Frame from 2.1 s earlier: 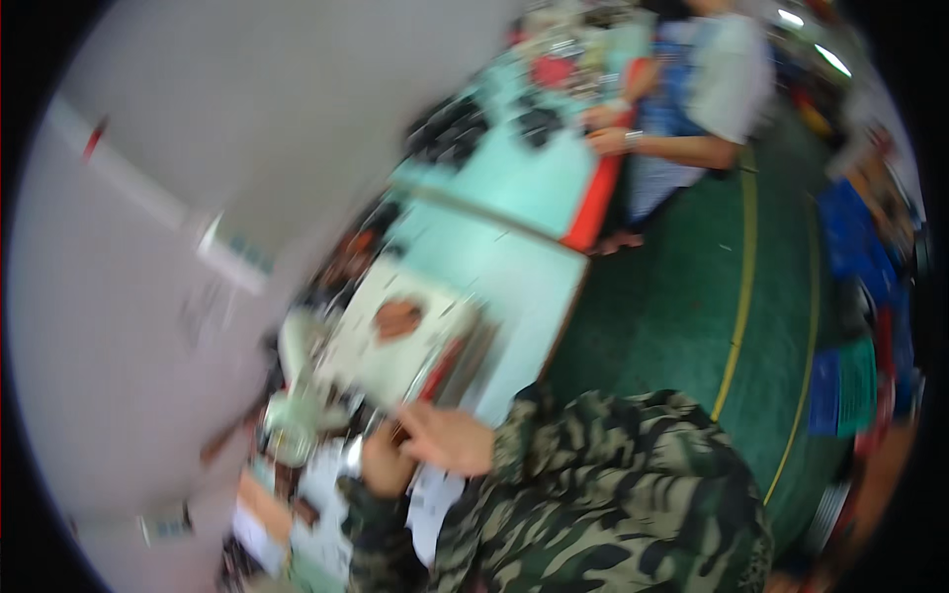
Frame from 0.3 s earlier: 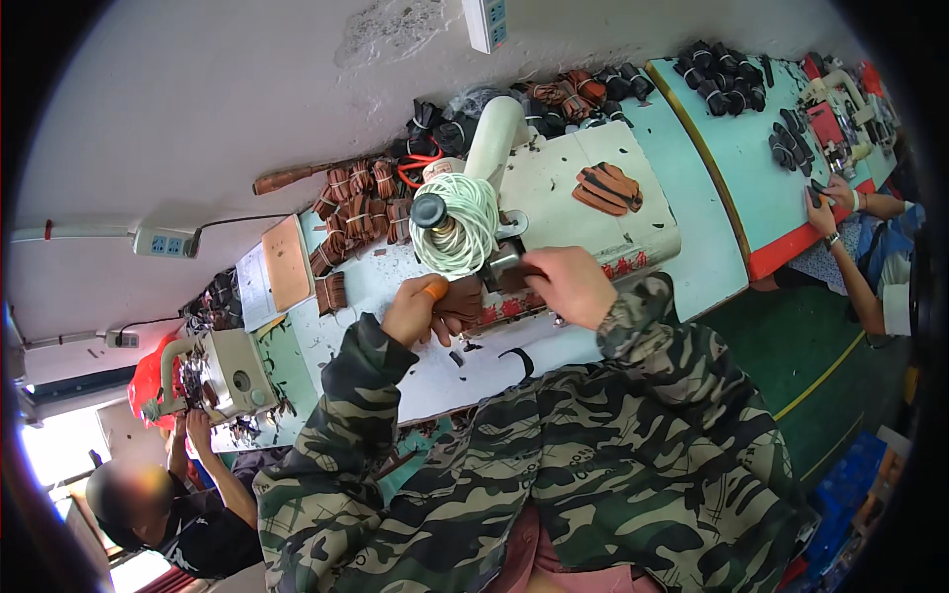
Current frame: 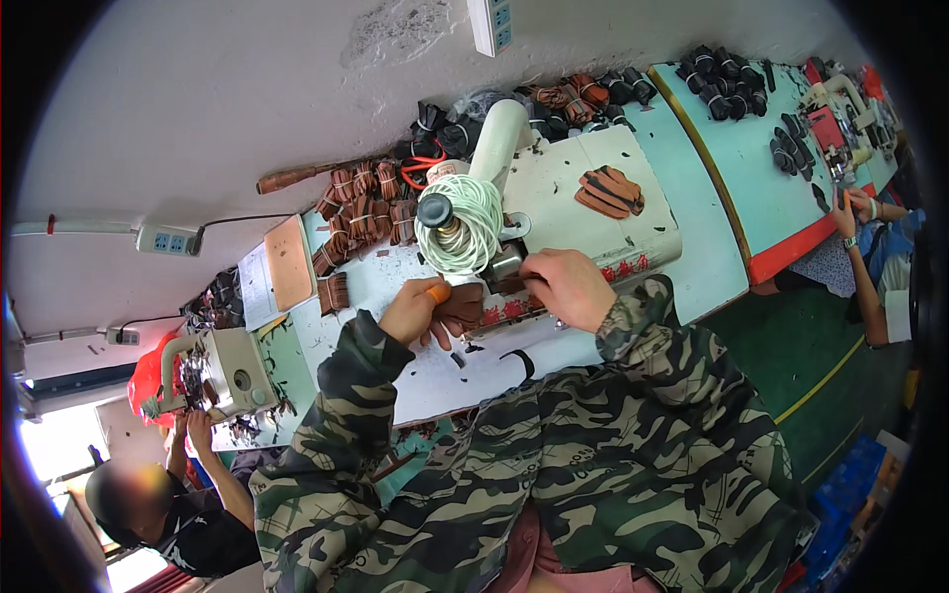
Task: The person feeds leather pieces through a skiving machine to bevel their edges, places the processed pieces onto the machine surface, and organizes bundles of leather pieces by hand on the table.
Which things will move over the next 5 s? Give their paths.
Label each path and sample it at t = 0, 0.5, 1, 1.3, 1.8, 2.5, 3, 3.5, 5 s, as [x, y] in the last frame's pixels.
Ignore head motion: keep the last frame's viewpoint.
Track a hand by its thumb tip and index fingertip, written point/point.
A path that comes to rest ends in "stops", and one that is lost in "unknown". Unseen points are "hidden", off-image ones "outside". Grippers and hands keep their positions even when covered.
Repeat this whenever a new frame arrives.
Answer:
handful of brown leather pieces: [463, 305] [468, 306] [493, 308] [474, 309] [494, 307] [473, 306] [474, 302] [477, 312] [398, 311]
left hand: [442, 289]/[465, 299] [453, 288]/[472, 298] [470, 285]/[486, 294] [461, 290]/[476, 297] [469, 287]/[485, 296] [448, 289]/[467, 293] [461, 282]/[477, 292] [459, 304]/[470, 311] [401, 295]/[389, 284]
right hand: [532, 285]/[531, 277] [538, 283]/[534, 276] [531, 290]/[524, 281] [536, 290]/[530, 281] [532, 291]/[525, 279] [547, 281]/[541, 263] [529, 287]/[524, 271] [581, 252]/[585, 226] [611, 244]/[607, 228]

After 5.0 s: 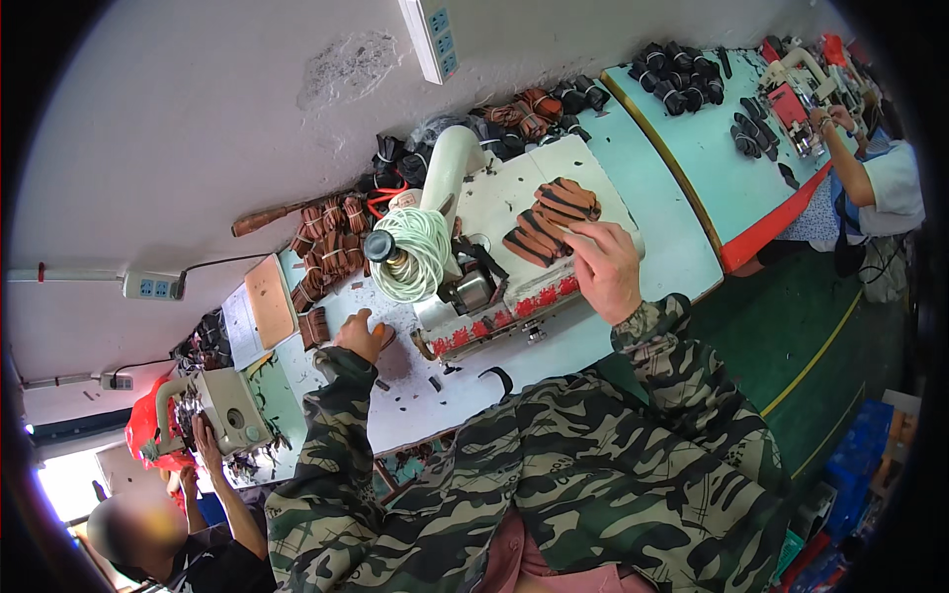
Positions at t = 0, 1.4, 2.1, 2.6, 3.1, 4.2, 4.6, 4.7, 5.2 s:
handful of brown leather pieces: [381, 337] hidden [436, 329] [429, 333] [430, 329] [472, 365] [458, 351] [441, 337] [447, 328]
left hand: [383, 320]/[370, 311] [483, 399]/[494, 396] [434, 310]/[447, 324] [427, 319]/[435, 323] [430, 307]/[437, 312] [471, 377]/[477, 364] [442, 340]/[460, 344] [429, 328]/[446, 339] [440, 314]/[448, 327]
right hand: [577, 252]/[571, 238] [398, 282]/[406, 232] [477, 273]/[479, 261] [489, 304]/[488, 294] [488, 299]/[482, 293] [476, 365]/[474, 348] [468, 339]/[474, 339] [470, 325]/[475, 320] [473, 307]/[476, 297]

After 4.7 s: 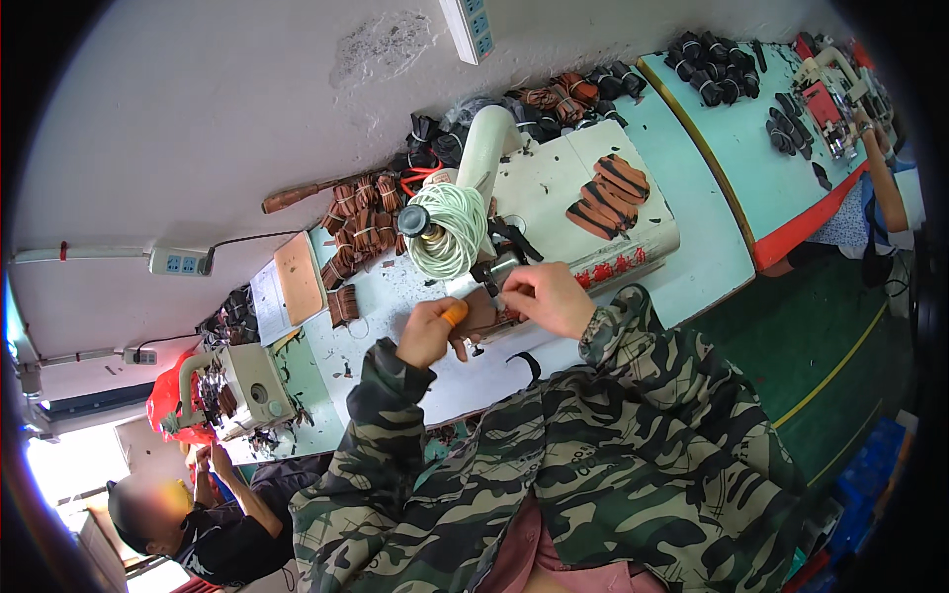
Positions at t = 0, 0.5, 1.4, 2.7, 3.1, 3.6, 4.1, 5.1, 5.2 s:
stack of skived brown leather pieces: [609, 196] [609, 196] [609, 196] [609, 196] [609, 196] [576, 196] [571, 256] [527, 359] [518, 370]
handful of brown leather pieces: [476, 313] [482, 304] [501, 301] hidden hidden hidden hidden hidden hidden
left hand: [465, 304]/[480, 315] [476, 290]/[483, 303] [491, 316]/[477, 300] [469, 288]/[473, 305] [510, 328]/[514, 338] [523, 340]/[527, 343] [508, 337]/[506, 306] [544, 387]/[537, 373] [540, 391]/[528, 382]
right hand: [506, 301]/[511, 297] [509, 284]/[513, 274] [588, 232]/[588, 212] [519, 282]/[515, 271] [638, 213]/[639, 190] [585, 219]/[599, 189] [544, 265]/[546, 266] [502, 368]/[516, 348] [495, 385]/[505, 357]

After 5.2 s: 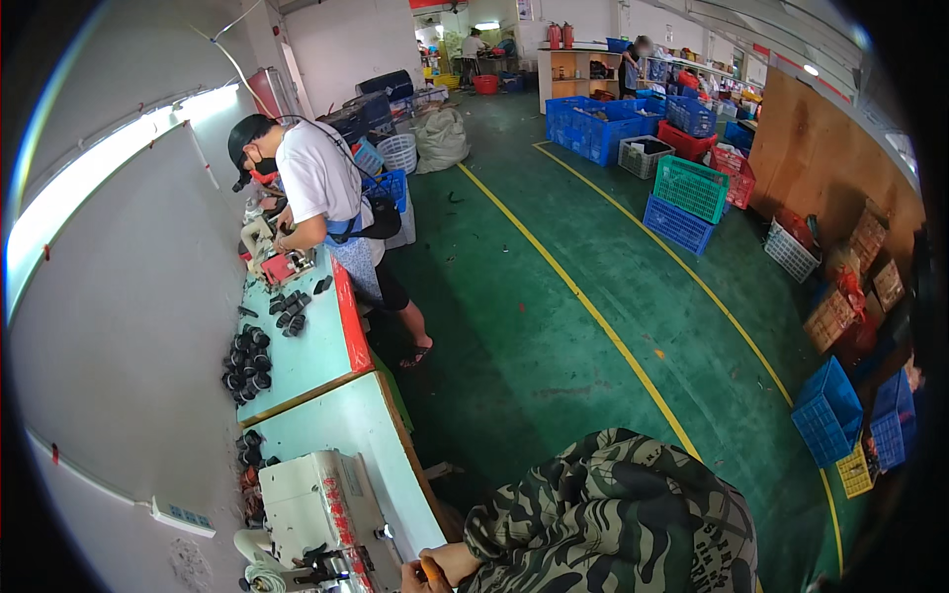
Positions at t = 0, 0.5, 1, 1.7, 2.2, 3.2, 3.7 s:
stack of skived brown leather pieces: [420, 571] [419, 579] [417, 580] [393, 588] outside outside outside
left hand: [424, 560]/[426, 566] [392, 563]/[392, 568] outside outside outside outside outside
right hand: [447, 586]/[429, 575] outside/[435, 592] [440, 592]/[440, 590] [430, 574]/[420, 569] outside outside outside

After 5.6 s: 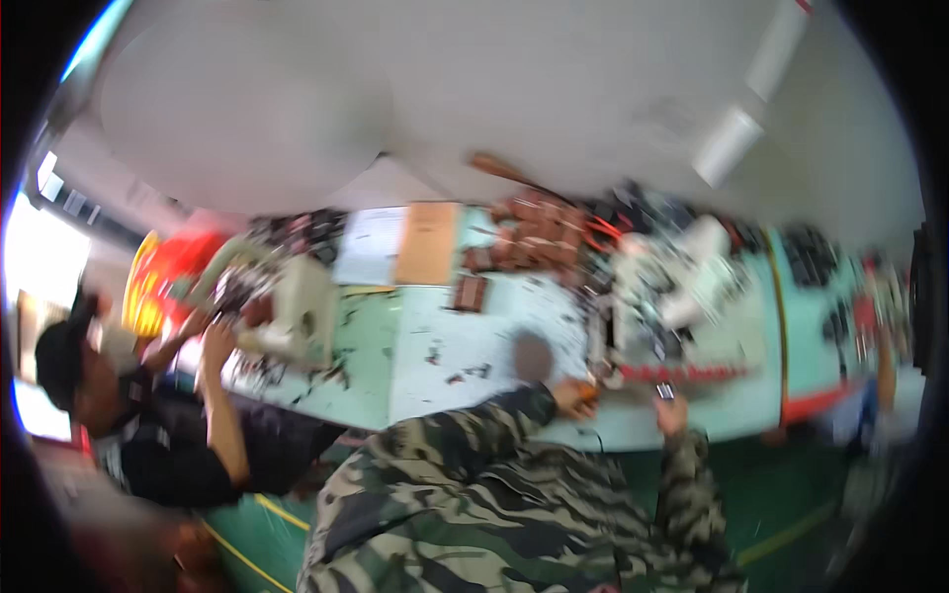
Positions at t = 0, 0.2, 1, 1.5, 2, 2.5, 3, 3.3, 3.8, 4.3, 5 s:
bundle of dark brown leather pieces: [480, 258] [480, 258] [521, 342] [572, 421] [624, 503] [608, 480] [532, 374] [543, 350] stops
left hand: [601, 392]/[602, 399] [590, 367]/[591, 367] [533, 349]/[504, 329] [648, 458]/[652, 437] [620, 495]/[618, 488] [527, 387]/[530, 384] [495, 324]/[492, 312] [507, 371]/[509, 354] [530, 382]/[530, 357] [527, 383]/[529, 360] [523, 377]/[522, 376]
right hand: [661, 399]/[663, 400] [670, 405]/[671, 405] [666, 388]/[668, 391] [657, 419]/[632, 427] [631, 473]/[607, 490] [606, 478]/[593, 471] [537, 395]/[538, 361] [545, 377]/[560, 332] [553, 388]/[563, 362] [545, 389]/[553, 373] [530, 387]/[537, 371]

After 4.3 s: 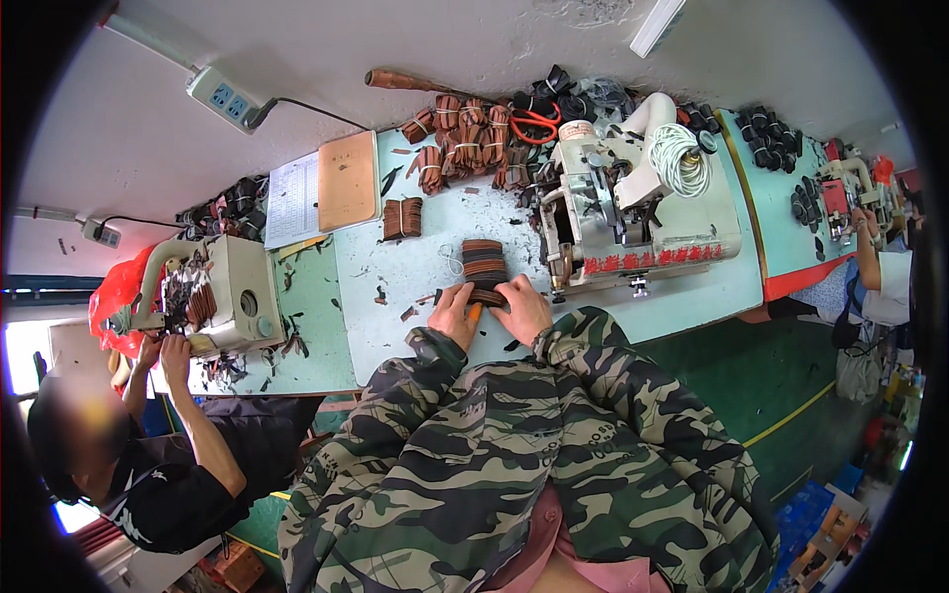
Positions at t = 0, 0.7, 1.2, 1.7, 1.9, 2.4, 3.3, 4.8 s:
thin stack of dark brown leather pieces: hidden [479, 301] [453, 312] [467, 313] [466, 301] [423, 285] [430, 316] [670, 288]
left hand: [475, 308]/[471, 283] [470, 303]/[469, 302] [441, 308]/[447, 305] [460, 321]/[467, 310] [451, 305]/[446, 284] [437, 284]/[441, 279] [432, 279]/[451, 296] [675, 249]/[671, 262]
right hand: [497, 310]/[500, 291] [479, 313]/[482, 293] [463, 315]/[470, 318] [475, 325]/[480, 316] [474, 316]/[479, 310] [487, 316]/[490, 315] [451, 319]/[451, 308] [692, 309]/[693, 299]

